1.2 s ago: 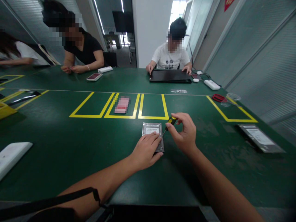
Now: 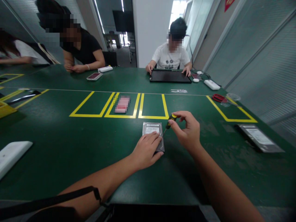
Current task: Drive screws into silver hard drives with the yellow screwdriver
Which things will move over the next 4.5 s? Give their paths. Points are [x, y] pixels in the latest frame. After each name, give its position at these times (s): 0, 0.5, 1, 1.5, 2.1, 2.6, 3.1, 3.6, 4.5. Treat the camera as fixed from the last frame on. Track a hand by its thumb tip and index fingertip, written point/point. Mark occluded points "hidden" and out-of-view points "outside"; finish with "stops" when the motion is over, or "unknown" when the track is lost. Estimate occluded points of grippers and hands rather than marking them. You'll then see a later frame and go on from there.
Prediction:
yellow and black screwdriver: [169, 123] [169, 123] [168, 123] [169, 124] [169, 126] [169, 126] [169, 126] [187, 120] [191, 130]
right hand: [172, 121]/[174, 115] [170, 122]/[171, 116] [176, 122]/[172, 116] [172, 122]/[172, 117] [169, 123]/[170, 116] [168, 123]/[166, 119] [169, 123]/[167, 119] [184, 123]/[184, 118] [200, 140]/[189, 135]

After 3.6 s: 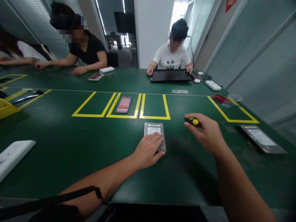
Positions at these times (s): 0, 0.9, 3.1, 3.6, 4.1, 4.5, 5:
yellow and black screwdriver: [189, 120] [192, 130] [190, 135] stops
right hand: [186, 124]/[186, 118] [201, 140]/[191, 135] unknown

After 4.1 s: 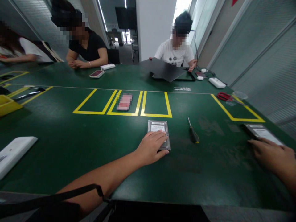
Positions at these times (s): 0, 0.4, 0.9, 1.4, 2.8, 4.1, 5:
tiny metal screw: hidden hidden hidden hidden hidden [168, 130] [165, 141]
left hand: [168, 153]/[169, 138] [168, 153]/[169, 138] [168, 153]/[169, 138] [168, 153]/[169, 138] [168, 153]/[169, 138] [168, 152]/[168, 136] [164, 142]/[165, 140]
right hand: [256, 146]/[250, 142] [259, 147]/[253, 143] [265, 148]/[255, 141] [264, 149]/[254, 142] [249, 135]/[248, 134] [169, 130]/[170, 131] [165, 142]/[166, 143]

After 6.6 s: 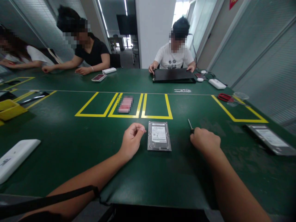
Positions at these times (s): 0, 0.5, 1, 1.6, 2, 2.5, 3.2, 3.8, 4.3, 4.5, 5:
yellow and black screwdriver: [192, 130] [179, 123] [175, 127] [177, 126] [176, 127] [176, 127] [176, 127] [176, 127] [177, 126] [177, 124] [164, 126]
tiny metal screw: [146, 130] [146, 134] [148, 135] [150, 140] hidden hidden hidden hidden hidden hidden hidden
left hand: [144, 128]/[144, 130] [145, 134]/[145, 134] [146, 136]/[147, 136] [148, 141]/[150, 142] [149, 149]/[150, 149] [150, 150]/[150, 150] [148, 150]/[149, 151] stops
right hand: [193, 133]/[195, 136] [181, 126]/[181, 124] [177, 129]/[176, 124] [182, 125]/[181, 123] [181, 126]/[180, 124] [181, 126]/[180, 123] [181, 126]/[180, 123] [181, 126]/[180, 123] [183, 124]/[181, 122] [184, 120]/[181, 118] [165, 122]/[164, 119]

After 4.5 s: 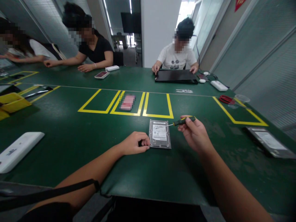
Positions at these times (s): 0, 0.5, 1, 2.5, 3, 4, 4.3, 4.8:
yellow and black screwdriver: [178, 123] [168, 122] [185, 138] [154, 131] stops
right hand: [185, 119]/[182, 118] [168, 119]/[167, 116] [188, 147]/[178, 131] [152, 135]/[152, 132] [152, 134]/[151, 130] [153, 132]/[152, 128] [153, 130]/[151, 126] [153, 132]/[150, 126]

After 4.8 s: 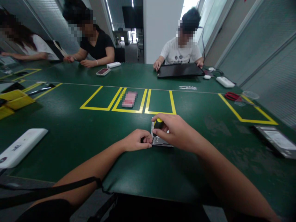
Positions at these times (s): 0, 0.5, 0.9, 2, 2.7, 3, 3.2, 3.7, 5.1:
yellow and black screwdriver: [157, 126] [157, 127] [157, 127] [153, 131] [156, 129] [156, 128] [156, 127] [156, 129] [154, 132]

